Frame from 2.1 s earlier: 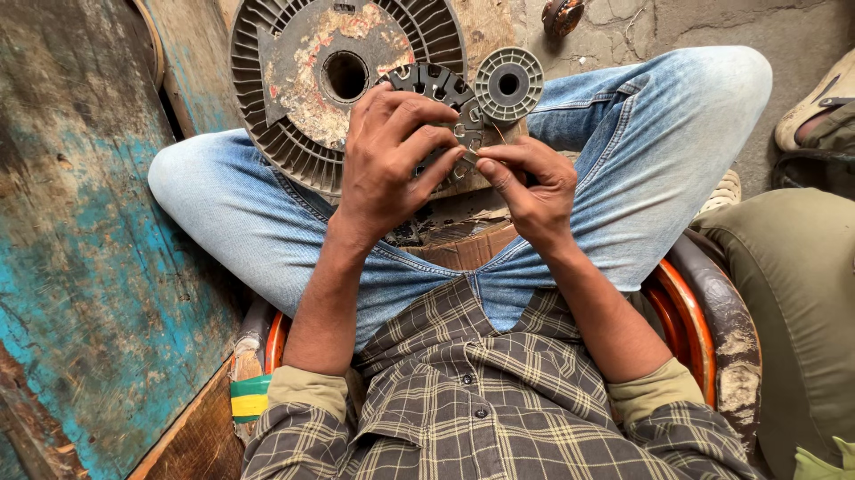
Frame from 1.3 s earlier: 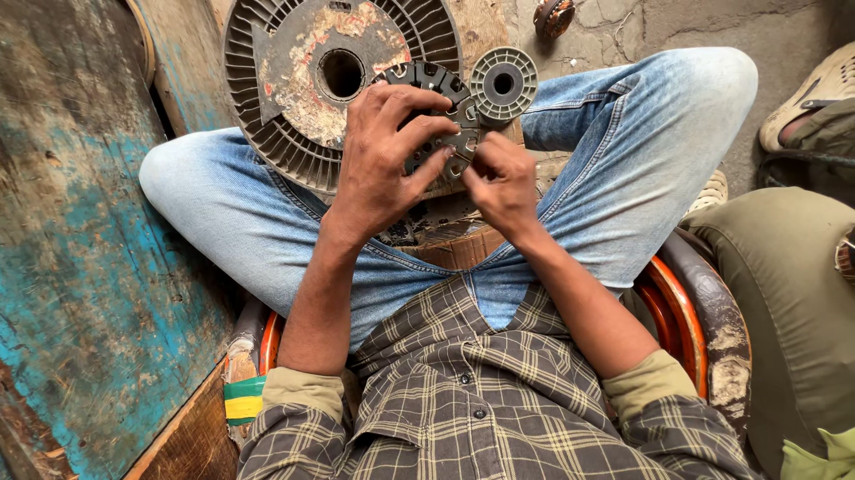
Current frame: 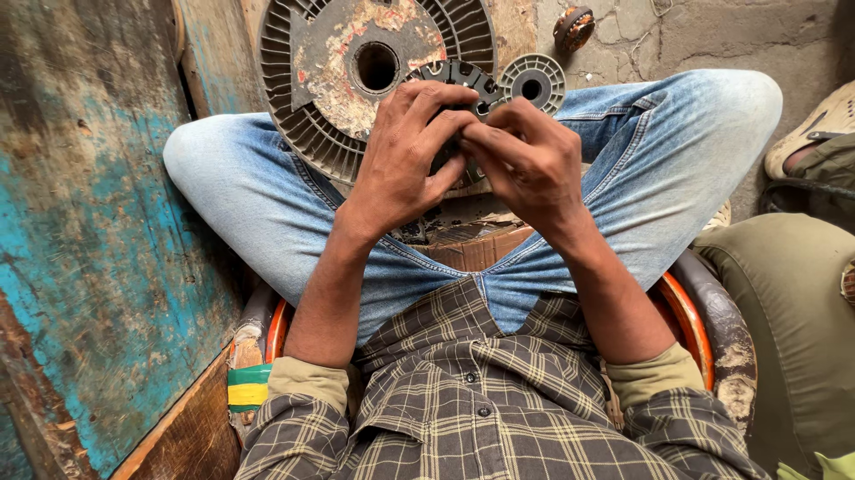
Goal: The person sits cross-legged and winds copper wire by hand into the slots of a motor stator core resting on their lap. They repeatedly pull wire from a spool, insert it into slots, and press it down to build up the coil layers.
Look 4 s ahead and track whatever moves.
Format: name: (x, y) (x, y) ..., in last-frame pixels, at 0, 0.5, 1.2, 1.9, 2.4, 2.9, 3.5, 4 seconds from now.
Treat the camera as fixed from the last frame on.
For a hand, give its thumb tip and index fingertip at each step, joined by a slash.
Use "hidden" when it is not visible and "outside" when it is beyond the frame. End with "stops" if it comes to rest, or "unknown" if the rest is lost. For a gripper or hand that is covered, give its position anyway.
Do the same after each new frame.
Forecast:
thin copper wire: (483, 171) (492, 158) hidden hidden hidden (498, 187) (473, 190) hidden
left hand: (467, 157)/(472, 125) (479, 153)/(470, 145) (477, 155)/(475, 145) (480, 157)/(478, 147) (483, 155)/(482, 142) (478, 153)/(475, 145) (484, 152)/(483, 138) (471, 170)/(478, 126)
right hand: (467, 144)/(468, 129) (503, 172)/(509, 163) outside (552, 279)/(562, 268) (498, 177)/(508, 155) (512, 171)/(509, 168) (479, 202)/(480, 195) (472, 141)/(481, 134)

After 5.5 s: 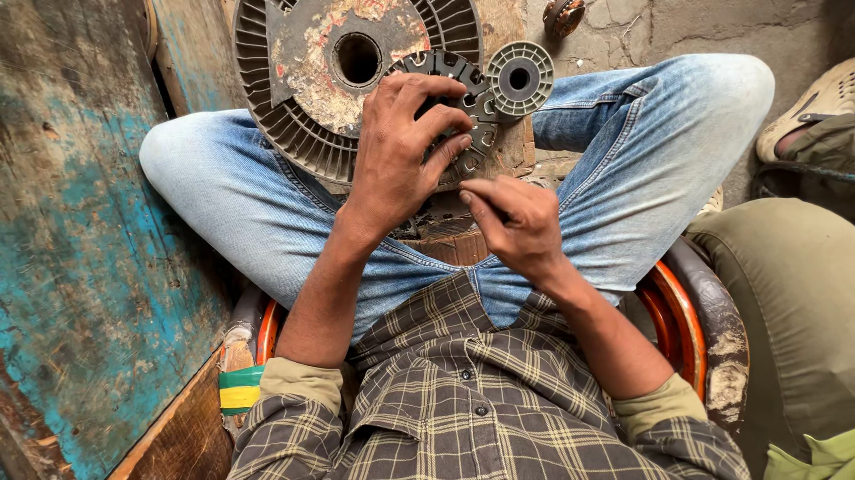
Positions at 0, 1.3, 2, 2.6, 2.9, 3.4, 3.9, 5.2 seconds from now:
thin copper wire: (460, 183) (488, 155) (453, 186) (459, 157) (467, 154) (479, 150) (480, 152) hidden
left hand: (471, 144)/(463, 128) (466, 151)/(453, 142) (467, 146)/(459, 129) (469, 144)/(463, 128) (457, 151)/(459, 112) (465, 150)/(455, 143) (471, 143)/(460, 131) (449, 139)/(457, 113)
right hand: (466, 195)/(465, 185) (504, 161)/(504, 157) (458, 197)/(460, 192) (465, 165)/(473, 156) (459, 123)/(467, 115) (493, 156)/(497, 151) (486, 163)/(489, 158) (463, 121)/(463, 113)

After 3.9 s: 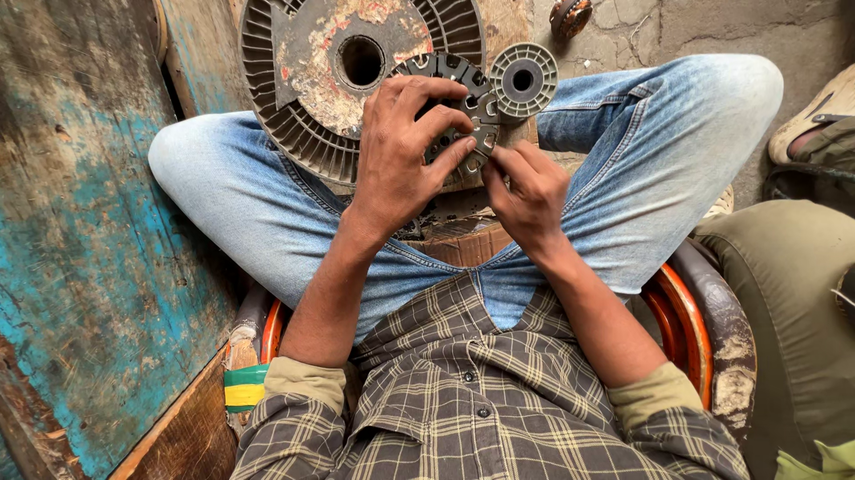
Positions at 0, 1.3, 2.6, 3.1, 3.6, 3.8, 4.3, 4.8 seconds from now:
left hand: (473, 143)/(462, 131) (450, 139)/(459, 113) (469, 144)/(461, 132) (471, 148)/(460, 132) (471, 147)/(461, 131) (471, 147)/(461, 131) (470, 149)/(459, 132) (459, 158)/(460, 118)
right hand: (489, 163)/(492, 158) (464, 121)/(465, 112) (489, 166)/(491, 163) (461, 189)/(460, 186) (467, 201)/(469, 190) (463, 208)/(458, 196) (464, 192)/(472, 182) (458, 126)/(472, 114)

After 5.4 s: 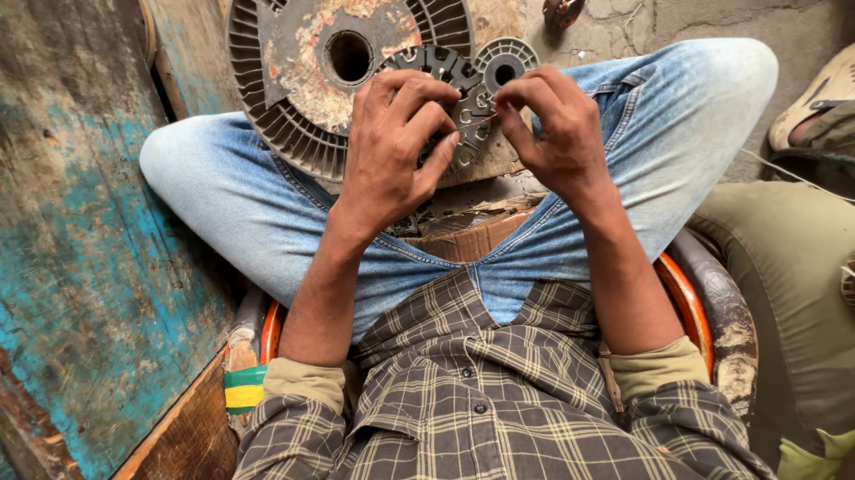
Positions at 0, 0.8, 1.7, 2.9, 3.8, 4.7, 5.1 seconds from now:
thin copper wire: (486, 117) hidden hidden (521, 168) (614, 221) (519, 171) (471, 146)
right hand: (499, 107)/(500, 100) (497, 17)/(502, 21) (490, 56)/(504, 42) (697, 91)/(697, 44) (770, 169)/(820, 107) (472, 146)/(456, 126) (478, 151)/(486, 142)

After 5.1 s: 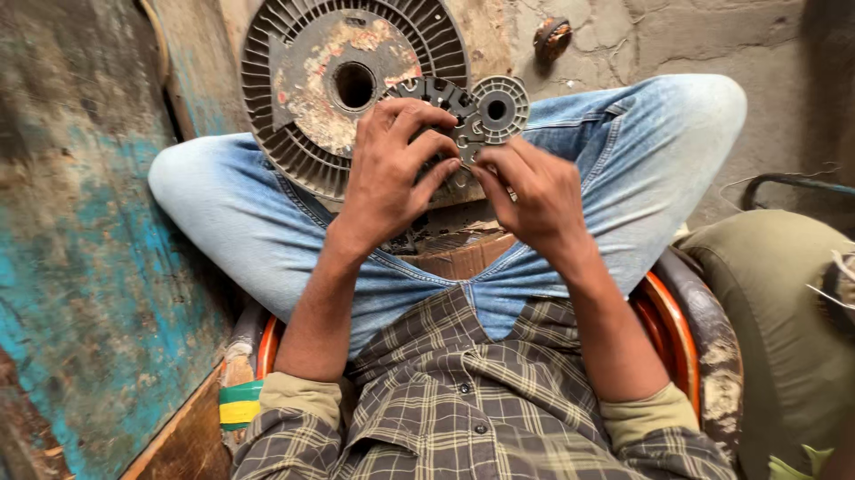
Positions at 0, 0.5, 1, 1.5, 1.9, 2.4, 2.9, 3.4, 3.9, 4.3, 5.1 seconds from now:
thin copper wire: (466, 165) (468, 161) (470, 168) (448, 169) (447, 186) (453, 179) (440, 163) (471, 170) (466, 171) (448, 189) (460, 155)
left hand: (457, 164)/(447, 151) (455, 161)/(447, 149) (461, 156)/(449, 149) (453, 148)/(448, 138) (454, 150)/(446, 140) (447, 165)/(443, 151) (452, 179)/(446, 153) (455, 163)/(441, 159) (458, 162)/(449, 155) (457, 156)/(450, 143) (439, 151)/(449, 120)
right hand: (473, 170)/(480, 162) (477, 169)/(487, 159) (475, 176)/(475, 165) (452, 202)/(451, 196) (458, 206)/(456, 199) (465, 181)/(459, 180) (455, 159)/(447, 153) (487, 180)/(485, 172) (468, 177)/(477, 184) (454, 206)/(455, 203) (446, 137)/(446, 129)

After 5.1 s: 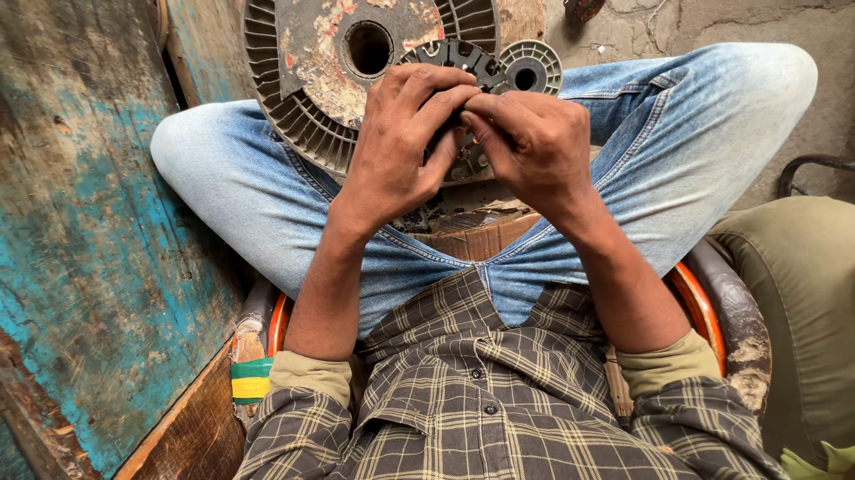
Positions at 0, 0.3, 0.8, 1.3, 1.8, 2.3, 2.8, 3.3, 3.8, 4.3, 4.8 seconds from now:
thin copper wire: (482, 133) (488, 118) (489, 145) (467, 176) (477, 162) (487, 154) (498, 144) (493, 148) (470, 177) (484, 161) (501, 141)
left hand: (460, 129)/(472, 93) (477, 144)/(467, 130) (479, 137)/(471, 124) (478, 135)/(470, 122) (481, 136)/(473, 122) (466, 141)/(471, 121) (482, 142)/(467, 134) (478, 139)/(470, 133) (476, 132)/(469, 117) (470, 133)/(471, 119) (484, 148)/(469, 137)
right hand: (468, 113)/(468, 104) (499, 121)/(503, 111) (504, 154)/(505, 148) (470, 192)/(473, 189) (483, 171)/(482, 168) (480, 131)/(473, 127) (512, 150)/(511, 146) (501, 159)/(505, 152) (470, 189)/(470, 182) (468, 148)/(474, 141) (512, 141)/(523, 141)

